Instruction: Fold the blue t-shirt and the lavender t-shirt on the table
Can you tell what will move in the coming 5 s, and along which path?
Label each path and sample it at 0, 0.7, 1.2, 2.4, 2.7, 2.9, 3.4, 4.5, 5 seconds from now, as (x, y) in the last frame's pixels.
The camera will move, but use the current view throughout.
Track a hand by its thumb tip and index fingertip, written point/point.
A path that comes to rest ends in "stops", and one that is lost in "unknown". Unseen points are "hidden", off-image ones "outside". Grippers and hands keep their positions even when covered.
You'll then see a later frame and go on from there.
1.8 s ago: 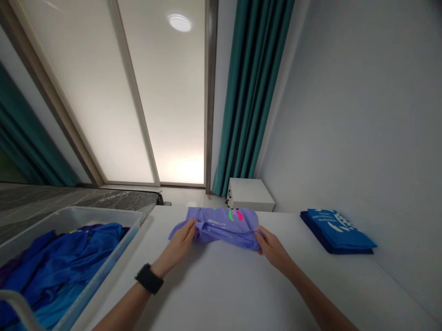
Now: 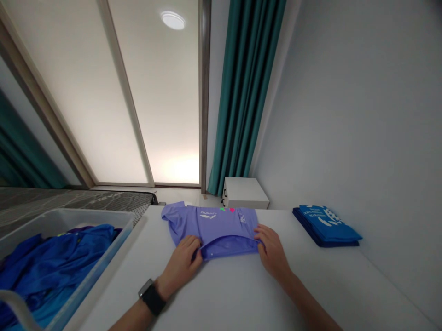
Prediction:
lavender t-shirt: (218, 229) (217, 227) (213, 234) (217, 247) (216, 247) (215, 247) (215, 243) (220, 234) (219, 199)
left hand: (200, 249)/(201, 255) (192, 248)/(198, 234) (180, 247)/(186, 239) (190, 232)/(191, 219) (179, 230)/(176, 219) (179, 242)/(181, 238) (172, 278)/(179, 279) (171, 256)/(185, 231) (181, 189)/(186, 186)
right hand: (261, 243)/(253, 241) (263, 244)/(251, 236) (226, 276)/(229, 282) (255, 260)/(259, 238) (256, 239)/(253, 233) (257, 260)/(245, 258) (260, 268)/(249, 267) (267, 255)/(254, 243) (254, 192)/(250, 195)

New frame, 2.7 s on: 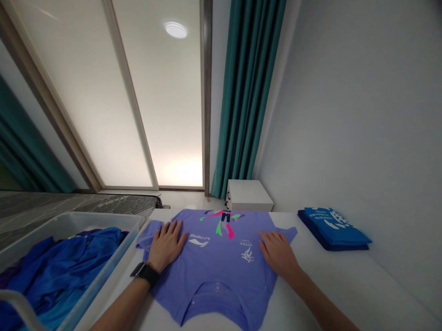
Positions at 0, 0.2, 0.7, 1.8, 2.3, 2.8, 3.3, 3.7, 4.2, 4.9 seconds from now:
lavender t-shirt: (220, 250) (220, 250) (220, 245) (224, 236) (223, 201) (221, 196) (219, 223) (224, 249) (229, 262) (226, 268)
left hand: (183, 233)/(181, 221) (184, 244)/(186, 240) (178, 280)/(185, 281) (176, 258)/(190, 233) (186, 192)/(190, 188) (179, 186)/(183, 180) (184, 226)/(189, 217) (169, 281)/(180, 265) (219, 263)/(230, 246) (223, 285)/(226, 255)
right hand: (261, 241)/(258, 236) (262, 263)/(250, 261) (265, 271)/(254, 270) (272, 258)/(259, 246) (258, 194)/(254, 197) (263, 190)/(258, 192) (257, 218)/(250, 220) (271, 272)/(259, 265) (242, 254)/(235, 240) (235, 285)/(230, 256)

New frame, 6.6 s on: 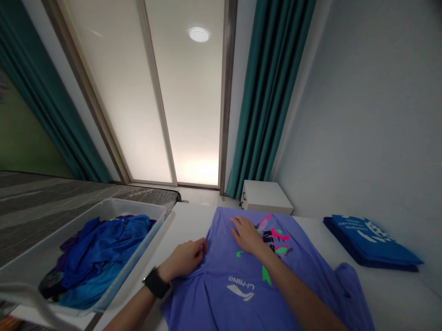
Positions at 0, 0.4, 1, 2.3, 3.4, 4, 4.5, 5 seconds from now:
lavender t-shirt: (257, 266) (259, 263) (261, 258) (261, 263) (241, 259) (242, 262) stops
left hand: (199, 253)/(205, 252) (202, 246)/(207, 247) (222, 205)/(219, 208) (212, 236)/(218, 224) (201, 220)/(197, 213) (218, 233)/(215, 218) (212, 220)/(210, 209) (196, 215)/(198, 209)
right hand: (232, 230)/(230, 220) (229, 239)/(230, 224) (229, 240)/(230, 226) (240, 231)/(242, 220) (256, 229)/(257, 218) (269, 234)/(271, 221) (280, 228)/(282, 220) (279, 231)/(285, 221)

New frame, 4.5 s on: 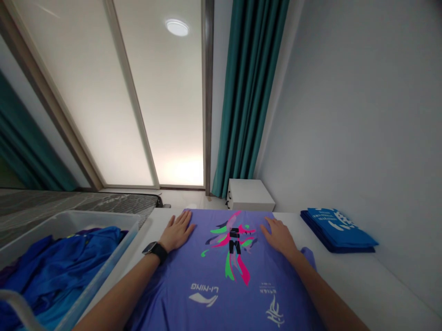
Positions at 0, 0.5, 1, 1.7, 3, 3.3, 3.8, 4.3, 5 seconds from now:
left hand: (194, 225)/(192, 213) (176, 221)/(179, 215) (181, 224)/(185, 215) (189, 217)/(190, 208) (179, 217)/(177, 211) (193, 216)/(192, 209) (190, 219)/(193, 210) (184, 218)/(186, 209) (183, 216)/(186, 209)
right hand: (262, 227)/(264, 218) (262, 229)/(267, 219) (238, 228)/(240, 216) (215, 229)/(220, 216) (235, 226)/(238, 215) (234, 229)/(236, 217) (234, 227)/(236, 216) (238, 230)/(240, 219) (239, 231)/(240, 220)

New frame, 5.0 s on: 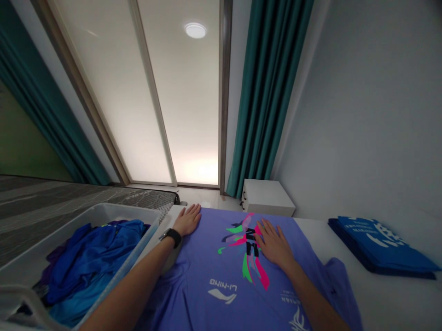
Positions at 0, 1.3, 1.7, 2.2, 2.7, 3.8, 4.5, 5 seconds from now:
left hand: (200, 215)/(202, 207) (206, 223)/(208, 213) (202, 220)/(203, 211) (204, 217)/(206, 208) (202, 213)/(203, 206) (208, 223)/(207, 214) (229, 228)/(227, 215) (271, 233)/(269, 220)
right hand: (256, 235)/(258, 223) (261, 240)/(263, 226) (251, 248)/(251, 232) (260, 240)/(261, 227) (260, 236)/(260, 224) (260, 238)/(260, 225) (261, 242)/(261, 228) (291, 243)/(293, 231)

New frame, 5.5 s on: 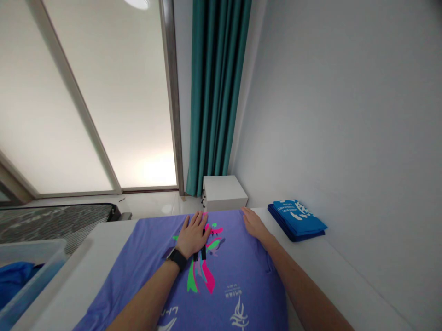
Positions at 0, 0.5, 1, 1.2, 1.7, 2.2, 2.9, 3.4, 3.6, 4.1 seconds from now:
lavender t-shirt: (197, 271) (196, 271) (196, 272) (197, 272) (197, 270) (197, 260) (195, 266) (194, 268) (193, 274) (196, 278)
left hand: (209, 228)/(208, 216) (209, 228)/(205, 216) (199, 222)/(197, 212) (166, 219)/(168, 211) (135, 223)/(137, 224) (133, 222)/(138, 220) (128, 228)/(131, 222) (162, 246)/(165, 231) (161, 258)/(162, 238) (151, 233)/(152, 221)
right hand: (244, 216)/(240, 209) (241, 217)/(244, 208) (246, 222)/(244, 213) (241, 219)/(238, 212) (244, 207)/(241, 204) (244, 213)/(239, 215) (242, 216)/(240, 209) (217, 242)/(216, 228) (218, 254)/(217, 236) (224, 231)/(227, 218)

